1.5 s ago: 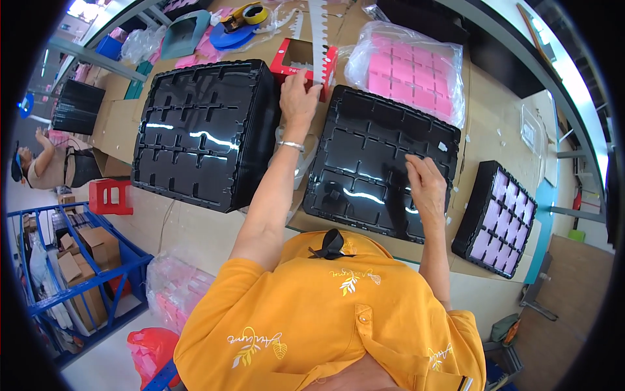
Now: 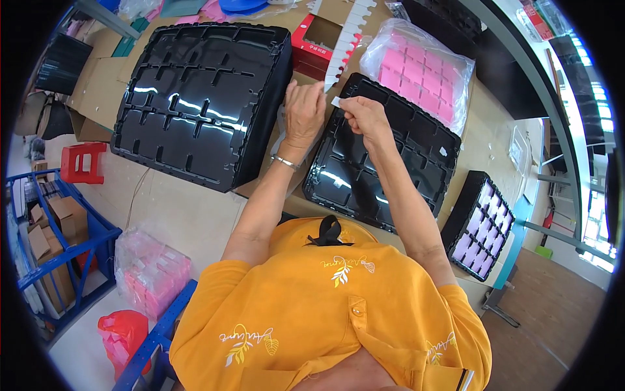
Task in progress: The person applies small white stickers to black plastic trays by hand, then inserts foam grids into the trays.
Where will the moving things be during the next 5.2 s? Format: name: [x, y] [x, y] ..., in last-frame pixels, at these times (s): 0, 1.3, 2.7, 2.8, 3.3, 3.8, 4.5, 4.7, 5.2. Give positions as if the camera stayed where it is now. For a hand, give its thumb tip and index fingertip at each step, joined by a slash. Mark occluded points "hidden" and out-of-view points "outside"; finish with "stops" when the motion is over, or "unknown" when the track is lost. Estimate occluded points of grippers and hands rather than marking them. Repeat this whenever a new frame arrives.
long white sticker strip: [344, 47] [329, 19] stops
small white sticker: [337, 102] [366, 103] [353, 100] [352, 98] hidden hidden hidden hidden hidden
left hand: [322, 94]/[323, 85] [311, 101]/[300, 86] [351, 98]/[345, 98] [349, 97]/[343, 96] [314, 84]/[306, 84] [434, 152]/[432, 152] [435, 147]/[431, 142] stops
right hand: [342, 100]/[343, 106] [374, 123]/[368, 107] [441, 191]/[440, 183] [440, 191]/[438, 184] [446, 182]/[447, 176] [457, 184]/[458, 180] [452, 198]/[453, 196] stops

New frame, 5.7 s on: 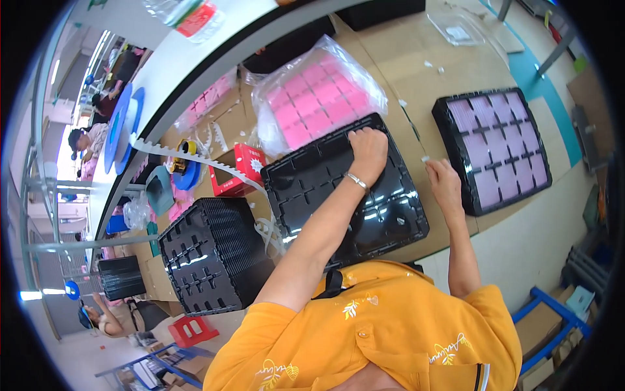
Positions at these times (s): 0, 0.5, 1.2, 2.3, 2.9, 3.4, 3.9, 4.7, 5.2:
left hand: [375, 140]/[374, 141] [370, 137]/[365, 138] [364, 146]/[368, 144] [360, 142]/[354, 143] [245, 196]/[244, 191] [291, 138]/[291, 136] [292, 132]/[283, 126] [279, 95]/[280, 89] [270, 82]/[263, 82]
right hand: [430, 167]/[429, 162] [430, 167]/[430, 162] [426, 164]/[426, 161] [428, 167]/[428, 163] [383, 92]/[380, 90] [371, 101]/[367, 100] [370, 106]/[366, 101] [344, 107]/[337, 89] [329, 113]/[329, 76]

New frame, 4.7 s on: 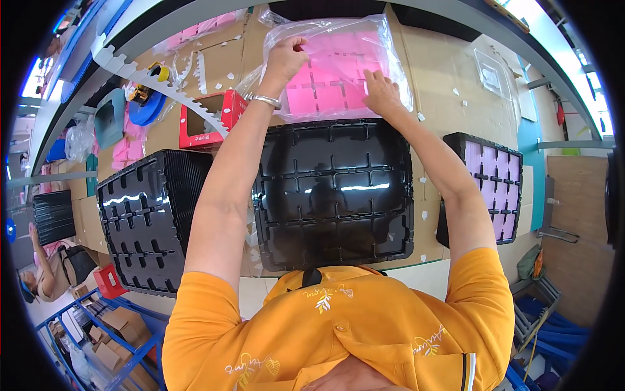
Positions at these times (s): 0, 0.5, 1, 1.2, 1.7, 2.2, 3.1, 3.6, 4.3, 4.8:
pink foam grid: [332, 75] [329, 72] [334, 63] [328, 108] [331, 187] [334, 192] stops
left hand: [303, 51]/[306, 45] [308, 33]/[299, 30] [271, 81]/[267, 76] [255, 144]/[254, 140] [265, 236]/[267, 231] [272, 245]/[276, 242] [282, 264]/[276, 255] [296, 264]/[281, 246] [294, 250]/[285, 232] [281, 156]/[285, 149]
right hand: [362, 94]/[364, 72] [349, 95]/[371, 59] [403, 90]/[402, 84] [412, 137]/[404, 130] [410, 219]/[401, 214] [409, 226]/[401, 226] [412, 239]/[405, 236] [399, 242]/[390, 236] [398, 218]/[387, 213] [387, 145]/[381, 141]

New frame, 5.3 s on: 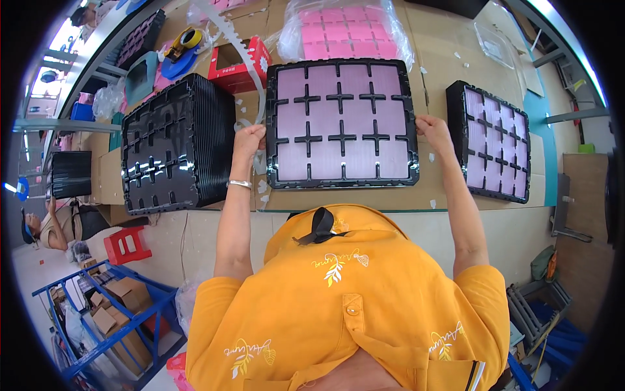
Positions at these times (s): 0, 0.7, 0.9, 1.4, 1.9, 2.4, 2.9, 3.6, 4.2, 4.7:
black plastic tray: [341, 121] [394, 115] [474, 138] [487, 147] [495, 146] [496, 142] stops
pink foam grid: [341, 121] [396, 115] [475, 139] [488, 147] [496, 146] [497, 142] stops
stack of black plastic trays: hidden [330, 118] [330, 118] [330, 118] [330, 118] [330, 118] [330, 118] [330, 118] [342, 123] [357, 126]
left hand: [262, 128]/[265, 127] [297, 108]/[297, 102] [399, 120]/[398, 116] [445, 134]/[443, 132] [460, 118]/[464, 109] [460, 107]/[465, 101] [468, 186]/[472, 170] [465, 178]/[460, 164] [266, 108]/[271, 127] [285, 109]/[289, 121]
right hand: [416, 120]/[414, 118] [474, 123]/[471, 119] [523, 148]/[519, 144] [523, 159]/[520, 156] [526, 148]/[524, 136] [512, 129]/[509, 117] [519, 191]/[517, 177] [519, 187]/[515, 174] [421, 128]/[416, 137] [435, 133]/[427, 144]

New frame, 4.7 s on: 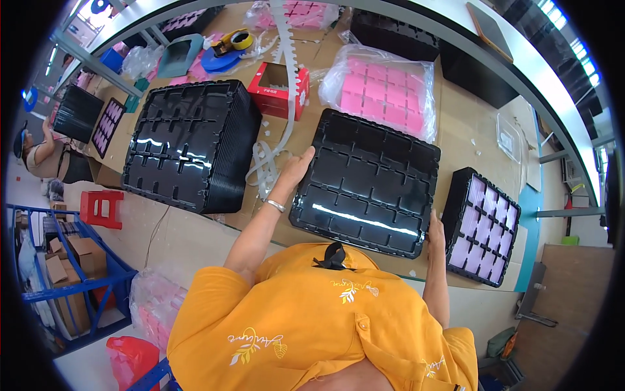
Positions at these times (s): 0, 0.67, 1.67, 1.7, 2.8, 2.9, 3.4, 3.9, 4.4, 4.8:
long white sticker strip: [289, 59] [290, 78] [280, 89] [281, 90] [282, 90] [282, 90] [274, 84] [280, 82] [276, 82] [271, 93]
small white sticker: hidden hidden [331, 117] [340, 114] hidden hidden hidden [341, 132] stops
small white sticker: hidden hidden hidden hidden [298, 118] [297, 119] [311, 124] [425, 161] stops
left hand: [308, 145]/[306, 157] [299, 121]/[299, 113] [299, 134]/[295, 125] [299, 134]/[295, 126] [300, 132]/[301, 129] [301, 132]/[301, 129] [290, 125]/[285, 124] [281, 125]/[282, 122] [277, 128]/[280, 125] [272, 124]/[277, 124]
right hand: [433, 208]/[422, 216] [428, 182]/[432, 174] [333, 118]/[337, 123] [339, 118]/[342, 124] [305, 119]/[312, 120] [304, 119]/[310, 121] [322, 122]/[326, 128] [425, 160]/[431, 163] [425, 172]/[424, 160] [393, 150]/[383, 136]

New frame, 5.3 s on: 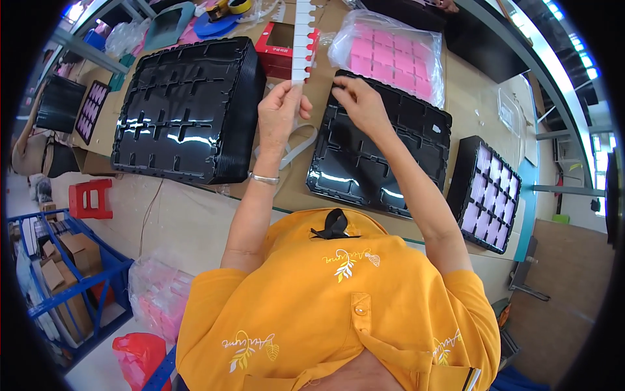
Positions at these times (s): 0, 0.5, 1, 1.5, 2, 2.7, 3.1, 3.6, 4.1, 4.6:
long white sticker strip: [302, 44] [307, 41] [286, 60] [286, 68] [292, 53] [301, 26] [279, 44] [324, 41] stops
small white sticker: hidden [306, 75] [334, 154] [338, 170] stops
small white sticker: hidden hidden hidden hidden hidden [298, 62] [391, 105] [420, 195] stops
left hand: [298, 86]/[304, 84] [305, 87]/[308, 85] [289, 78]/[292, 75] [290, 78]/[294, 75] [290, 74]/[295, 70] [294, 75]/[296, 74] [276, 81]/[275, 75] [263, 117]/[256, 108] [266, 134]/[260, 125] [285, 140]/[283, 130]
right hand: [338, 94]/[336, 84] [310, 74]/[314, 75] [337, 150]/[340, 152] [350, 172]/[354, 163] [351, 187]/[336, 169] [301, 60]/[306, 65] [397, 107]/[395, 114] [421, 194]/[423, 197] [421, 214]/[422, 195] [419, 216]/[419, 195]

